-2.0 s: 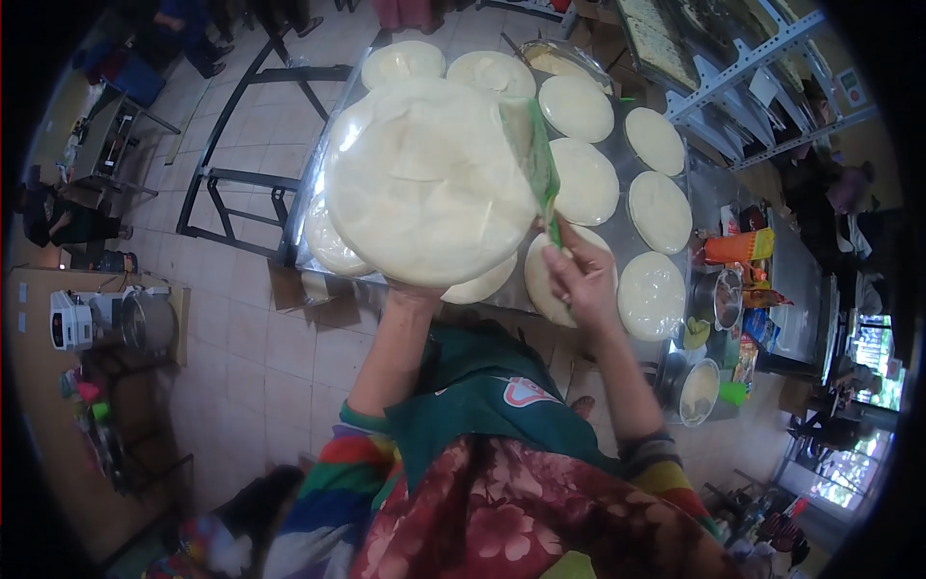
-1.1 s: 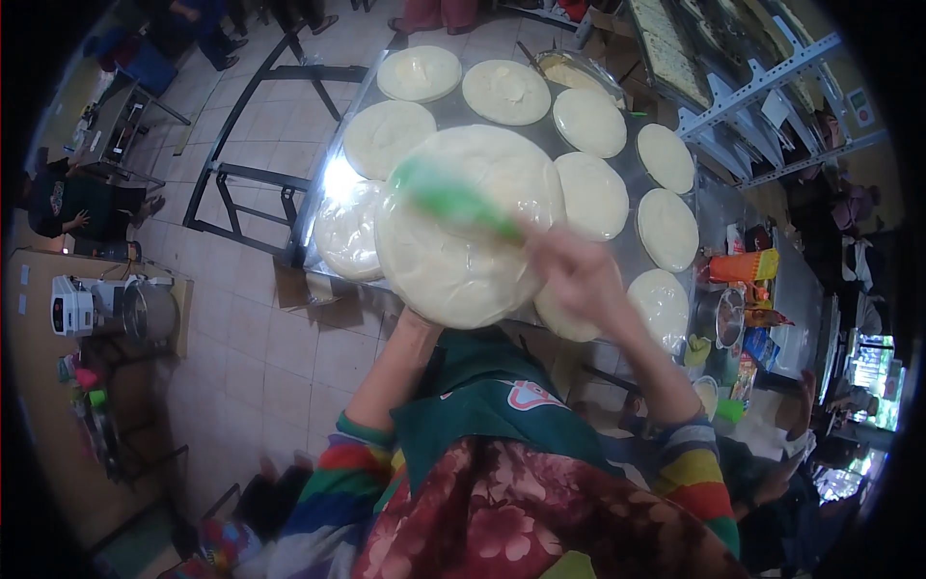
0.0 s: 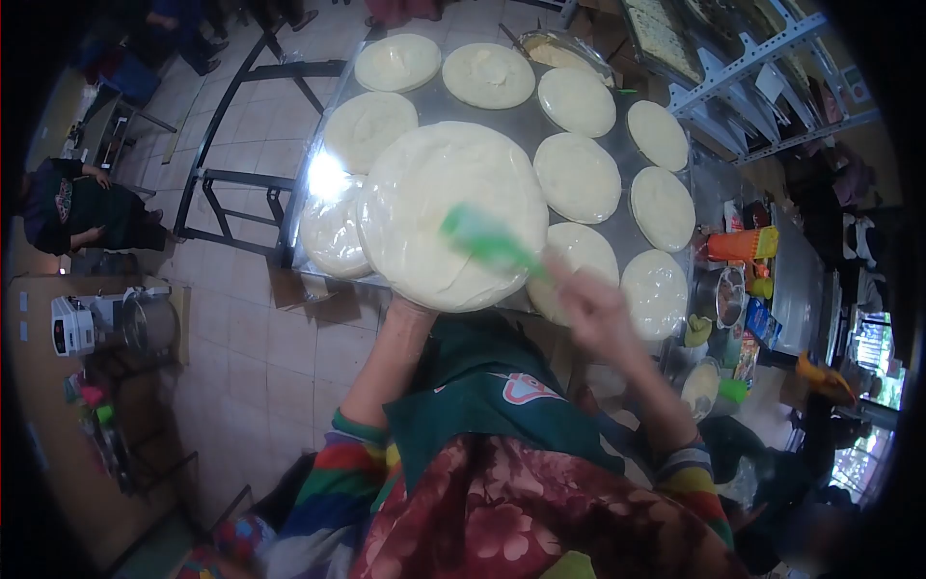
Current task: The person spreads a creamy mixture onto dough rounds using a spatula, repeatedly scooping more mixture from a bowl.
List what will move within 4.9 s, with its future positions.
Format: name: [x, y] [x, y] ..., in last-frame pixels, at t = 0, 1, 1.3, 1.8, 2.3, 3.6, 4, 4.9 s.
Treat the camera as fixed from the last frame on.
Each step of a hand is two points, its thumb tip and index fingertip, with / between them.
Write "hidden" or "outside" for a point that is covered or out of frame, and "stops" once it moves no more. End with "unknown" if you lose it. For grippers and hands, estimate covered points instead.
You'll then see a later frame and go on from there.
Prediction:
green spatula: [499, 246] [441, 244] [393, 248] [580, 201] [538, 116] [494, 75] [567, 111] [425, 49]
cream-coated dough round: hidden [416, 160] [422, 151] [476, 146] [467, 145] stops
pitted dough round with cream: [489, 75] [489, 75] [489, 75] [489, 75] [489, 75] [482, 76] [503, 127] [329, 200]
right hand: [561, 297]/[548, 264] [479, 303]/[475, 267] [439, 290]/[433, 255] [566, 229]/[562, 219] [530, 143]/[532, 135] [521, 113]/[517, 92] [576, 182]/[574, 148] [447, 62]/[442, 50]

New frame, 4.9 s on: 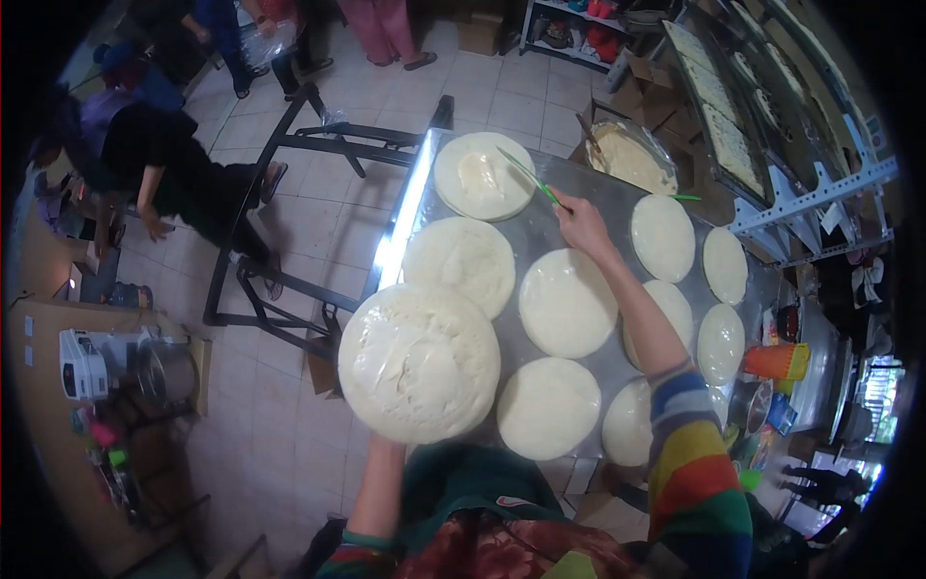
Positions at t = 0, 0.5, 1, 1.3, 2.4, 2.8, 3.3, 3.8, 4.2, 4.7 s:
green spatula: [534, 181] [499, 196] [516, 182] [472, 325] [578, 503] [592, 507] [704, 402] [603, 508] [732, 408] [725, 391]
pitted dough round with cream: [420, 362] [380, 309] [405, 267] [463, 291] [591, 399] [592, 406] [602, 404] [605, 411] [661, 328] [626, 294]
left hand: [374, 374]/[396, 354] [333, 317]/[357, 299] [347, 281]/[380, 252] [403, 309]/[444, 276] [541, 427]/[575, 389] [539, 443]/[579, 402] [542, 456]/[589, 412] [565, 448]/[598, 400] [569, 380]/[606, 356] [610, 303]/[604, 286]
right hand: [561, 207]/[554, 185] [511, 218]/[508, 209] [543, 221]/[522, 214] [546, 368]/[529, 340] [641, 505]/[629, 498] [646, 514]/[640, 504] [686, 461]/[683, 426] [638, 525]/[642, 517] [721, 453]/[734, 429] [708, 431]/[713, 415]

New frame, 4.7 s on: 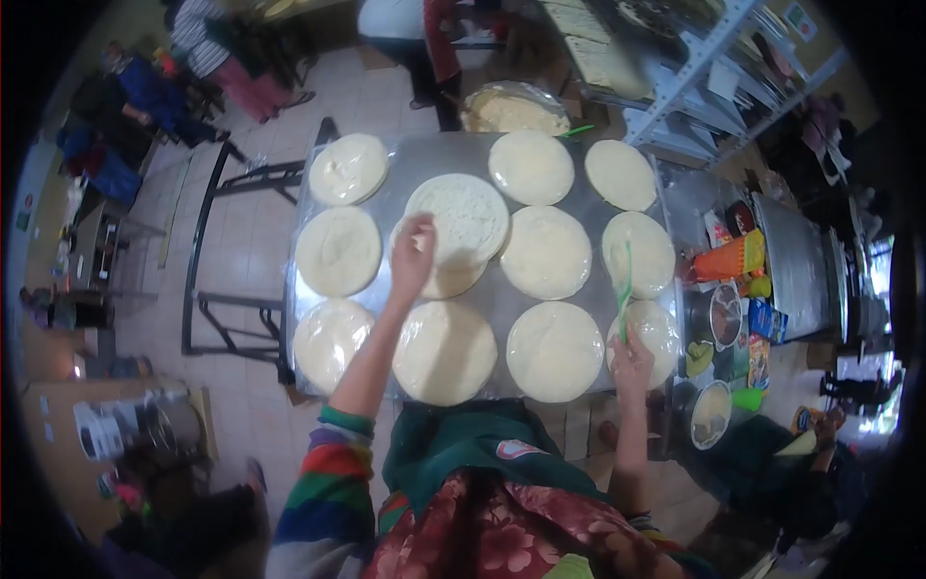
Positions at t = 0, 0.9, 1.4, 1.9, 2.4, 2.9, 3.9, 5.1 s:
green spatula: [624, 289] [606, 369] [612, 362] [547, 283] [493, 268] [497, 267] [493, 277] [475, 398]
pitted dough round with cream: [457, 220] [474, 222] [455, 210] [446, 206] [437, 212] [396, 193] [385, 314] [423, 337]
left hand: [433, 230]/[427, 218] [508, 236]/[494, 225] [473, 208]/[463, 206] [453, 202]/[450, 202] [442, 206]/[439, 205] [368, 180]/[376, 178] [294, 343]/[313, 301] [372, 340]/[405, 309]
right hand: [614, 339]/[621, 320] [596, 402]/[606, 385] [598, 399]/[607, 383] [550, 332]/[550, 310] [502, 301]/[498, 282] [506, 294]/[502, 278] [504, 329]/[496, 298] [563, 419]/[528, 404]

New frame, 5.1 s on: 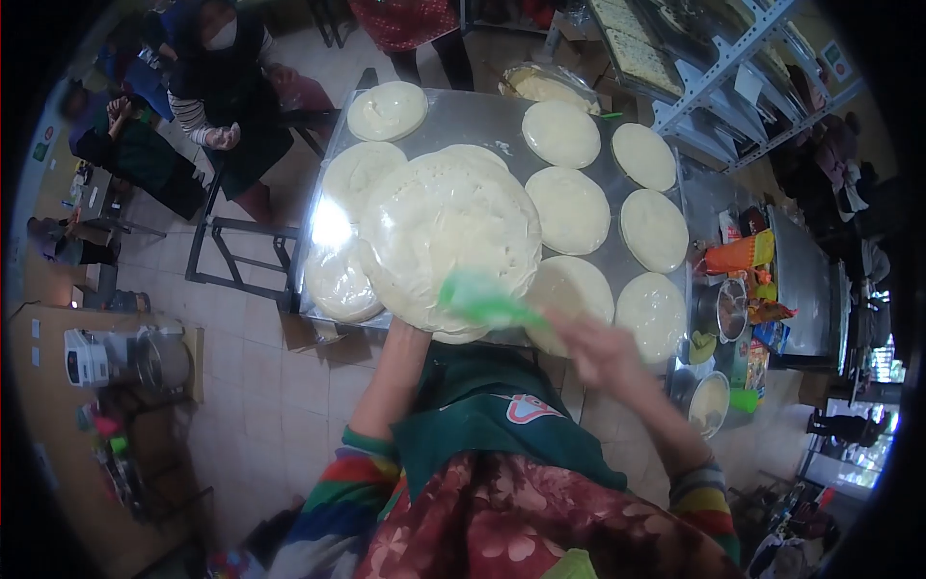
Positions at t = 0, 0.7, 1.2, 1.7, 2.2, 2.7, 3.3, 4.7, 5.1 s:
green spatula: [495, 304] [590, 231] [599, 282] [558, 221] [519, 180] [531, 177] [523, 175] [547, 232] [537, 259]
cream-coated dough round: [470, 156] [470, 156] [470, 156] [470, 156] [455, 143] [461, 144] [476, 157] hidden hidden
pitted dough round with cream: [450, 242] [416, 181] [474, 108] stops
left hand: [398, 238]/[435, 215] [373, 165]/[405, 145] [448, 88]/[468, 84] [420, 92]/[425, 97] [413, 192]/[418, 203] [442, 164]/[461, 165] [457, 179]/[472, 179] unknown
right hand: [580, 341]/[550, 313] [602, 277]/[581, 269] [592, 314]/[581, 309] [548, 253]/[543, 249] [525, 212]/[528, 196] [536, 212]/[537, 197] [537, 223]/[538, 201] [580, 307]/[566, 279] [590, 320]/[580, 292]

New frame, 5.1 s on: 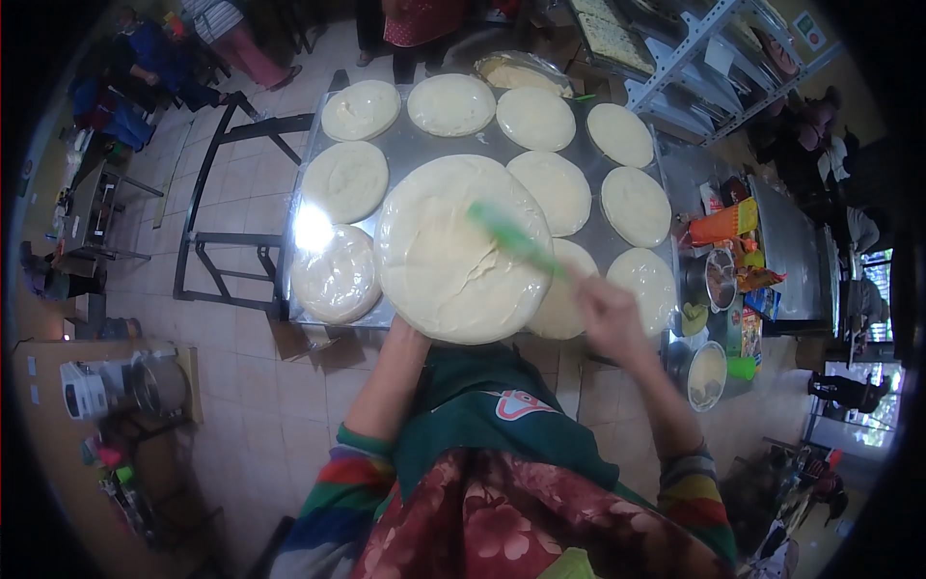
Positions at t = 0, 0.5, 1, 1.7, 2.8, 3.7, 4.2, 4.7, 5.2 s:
green spatula: [521, 240] [482, 338] [551, 235] [475, 141] [469, 147] [431, 321] [472, 273] [436, 340] [477, 280]
right hand: [580, 296]/[567, 269] [568, 345]/[548, 323] [584, 298]/[576, 266] [495, 164]/[487, 161] [489, 189]/[478, 180] [468, 385]/[453, 353] [518, 330]/[510, 296] [477, 370]/[465, 347] [507, 335]/[503, 306]

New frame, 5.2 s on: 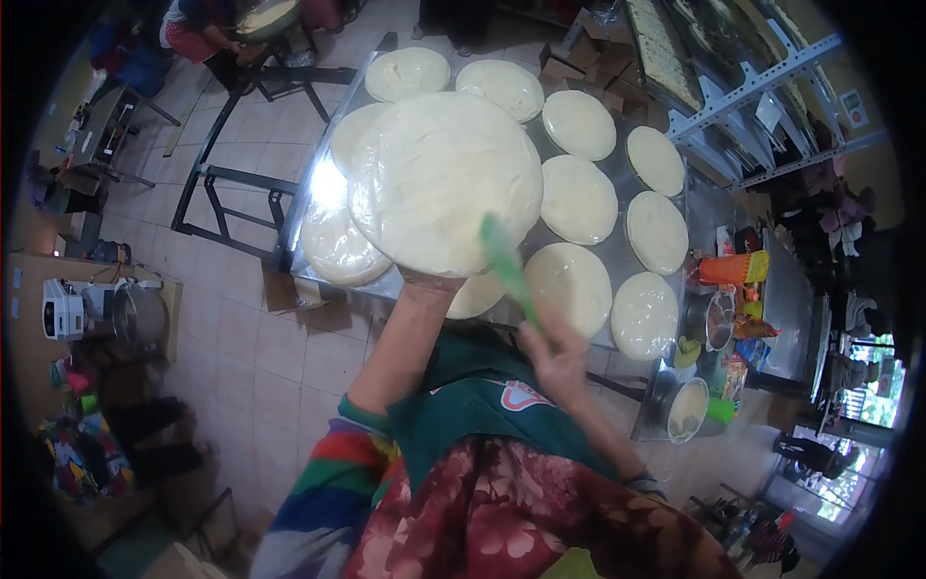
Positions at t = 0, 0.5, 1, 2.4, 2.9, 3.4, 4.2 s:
green spatula: [509, 269] [611, 204] [605, 190] [558, 216] [475, 342] [579, 225] [481, 247]
cream-coated dough round: [446, 184] [475, 175] [477, 181] hidden [480, 227] [466, 199] [446, 137]
left hand: [435, 226]/[447, 185] [398, 200]/[446, 165] [411, 208]/[455, 178] unknown
right hand: [529, 330]/[531, 301] [588, 273]/[582, 251] [605, 250]/[598, 225] [588, 299]/[585, 261] [554, 371]/[538, 346] [591, 295]/[585, 270] [478, 297]/[482, 267]

